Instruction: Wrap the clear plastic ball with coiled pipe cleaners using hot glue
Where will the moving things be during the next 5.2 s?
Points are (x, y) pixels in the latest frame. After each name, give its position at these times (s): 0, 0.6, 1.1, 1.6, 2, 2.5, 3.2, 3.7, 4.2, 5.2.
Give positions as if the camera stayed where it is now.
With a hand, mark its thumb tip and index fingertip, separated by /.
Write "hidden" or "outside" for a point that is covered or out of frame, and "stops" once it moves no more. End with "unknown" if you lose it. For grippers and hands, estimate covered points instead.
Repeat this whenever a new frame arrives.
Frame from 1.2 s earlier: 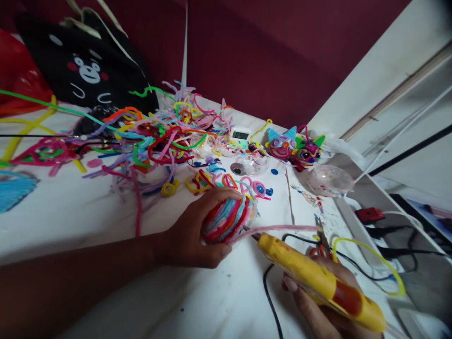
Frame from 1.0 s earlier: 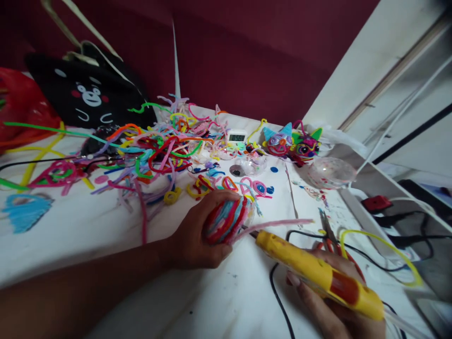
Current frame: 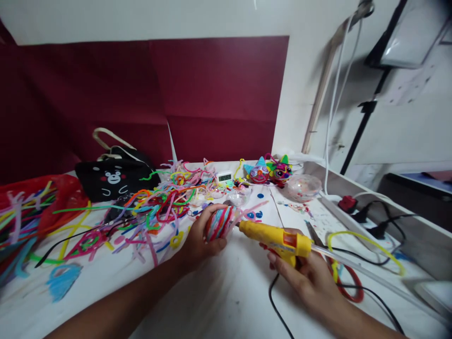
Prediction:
ball wrapped in striped pipe cleaners: (220, 223) (224, 228) (225, 230) (224, 231) (225, 230) (225, 232) (225, 232) (225, 234) stops
yellow hot glue gun: (275, 240) (280, 248) (281, 252) (281, 257) (284, 251) (285, 253) (286, 256) (285, 257) (285, 260) (286, 262)
left hand: (228, 243)/(225, 209) (232, 247)/(228, 215) (231, 248)/(230, 217) (230, 249)/(230, 218) (229, 249)/(229, 218) (230, 251)/(230, 220) (230, 250)/(230, 220) (231, 251)/(233, 223) stops
right hand: (270, 253)/(269, 246) (277, 262)/(278, 252) (278, 265)/(276, 253) (279, 269)/(276, 257) (281, 266)/(278, 253) (280, 266)/(275, 256) (282, 271)/(282, 251) (280, 271)/(281, 252) (282, 275)/(277, 257) (285, 273)/(281, 256)

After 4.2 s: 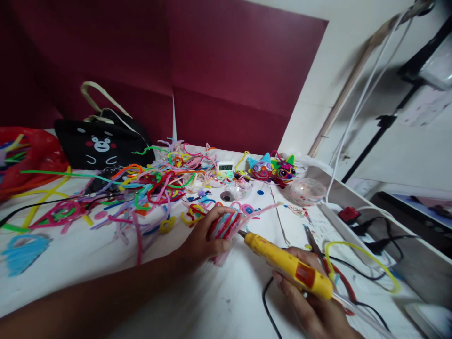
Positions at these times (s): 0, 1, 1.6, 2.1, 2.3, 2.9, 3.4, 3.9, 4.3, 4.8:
left hand: (230, 246)/(234, 215) (231, 246)/(235, 217) (230, 244)/(234, 217) (230, 248)/(233, 217) (229, 248)/(234, 216) (230, 251)/(234, 217) (230, 253)/(234, 217) stops
right hand: (282, 279)/(279, 260) (285, 278)/(283, 260) (285, 279)/(282, 261) (287, 277)/(285, 262) (285, 284)/(282, 267) (290, 277)/(287, 258) (290, 276)/(289, 259) stops

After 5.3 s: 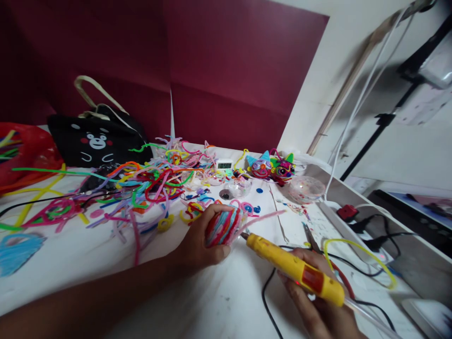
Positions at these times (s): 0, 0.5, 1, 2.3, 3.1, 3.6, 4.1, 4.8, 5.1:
ball wrapped in striped pipe cleaners: (224, 228) (224, 227) (219, 217) (230, 245) (232, 251) (236, 238) (242, 194) (271, 155) (264, 156)
yellow hot glue gun: (292, 267) (297, 254) (259, 266) (266, 278) stops
left hand: (227, 251)/(232, 213) (226, 248)/(230, 212) (221, 235)/(223, 203) (228, 261)/(243, 224) (222, 270)/(244, 232) (231, 262)/(244, 218) (234, 217)/(223, 174) (273, 187)/(267, 131) (271, 184)/(262, 131)
right hand: (291, 276)/(291, 260) (285, 270)/(285, 257) (263, 283)/(263, 268) (254, 228)/(257, 230) (256, 243)/(264, 224) (260, 237)/(267, 217) (265, 205)/(275, 191) (302, 174)/(304, 159) (302, 172)/(301, 166)

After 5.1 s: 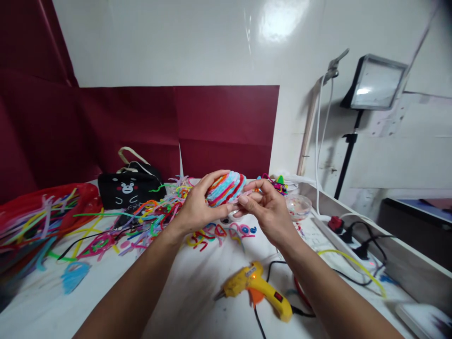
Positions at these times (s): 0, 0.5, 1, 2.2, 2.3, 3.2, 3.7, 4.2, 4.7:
ball wrapped in striped pipe cleaners: (227, 189) (227, 192) (226, 193) (226, 194) (226, 194) (230, 198) (231, 199) (233, 199) (226, 193)
left hand: (236, 205)/(229, 173) (239, 206)/(232, 176) (234, 206)/(231, 176) (230, 207)/(231, 177) (230, 207)/(231, 177) (235, 212)/(235, 183) (238, 214)/(236, 185) (239, 212)/(238, 187) (230, 205)/(229, 180)
right hand: (239, 197)/(247, 192) (239, 197)/(247, 194) (238, 199)/(244, 199) (239, 197)/(245, 200) (240, 197)/(245, 200) (242, 200)/(252, 201) (241, 202)/(250, 202) stops

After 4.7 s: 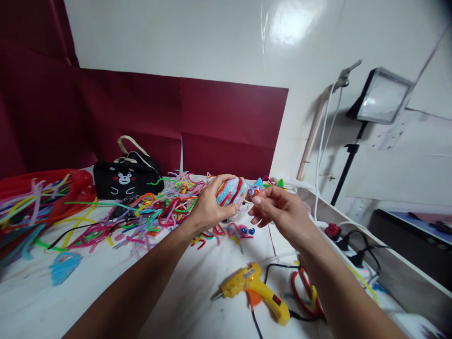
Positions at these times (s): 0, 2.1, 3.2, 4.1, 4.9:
ball wrapped in striped pipe cleaners: (232, 192) (223, 202) (229, 211) stops
yellow hot glue gun: (250, 283) (317, 248) hidden (308, 272) (299, 274)
left hand: (236, 205)/(236, 179) (226, 219)/(228, 186) (237, 233)/(241, 196) stops
right hand: (250, 200)/(256, 205) (298, 273)/(310, 250) unknown

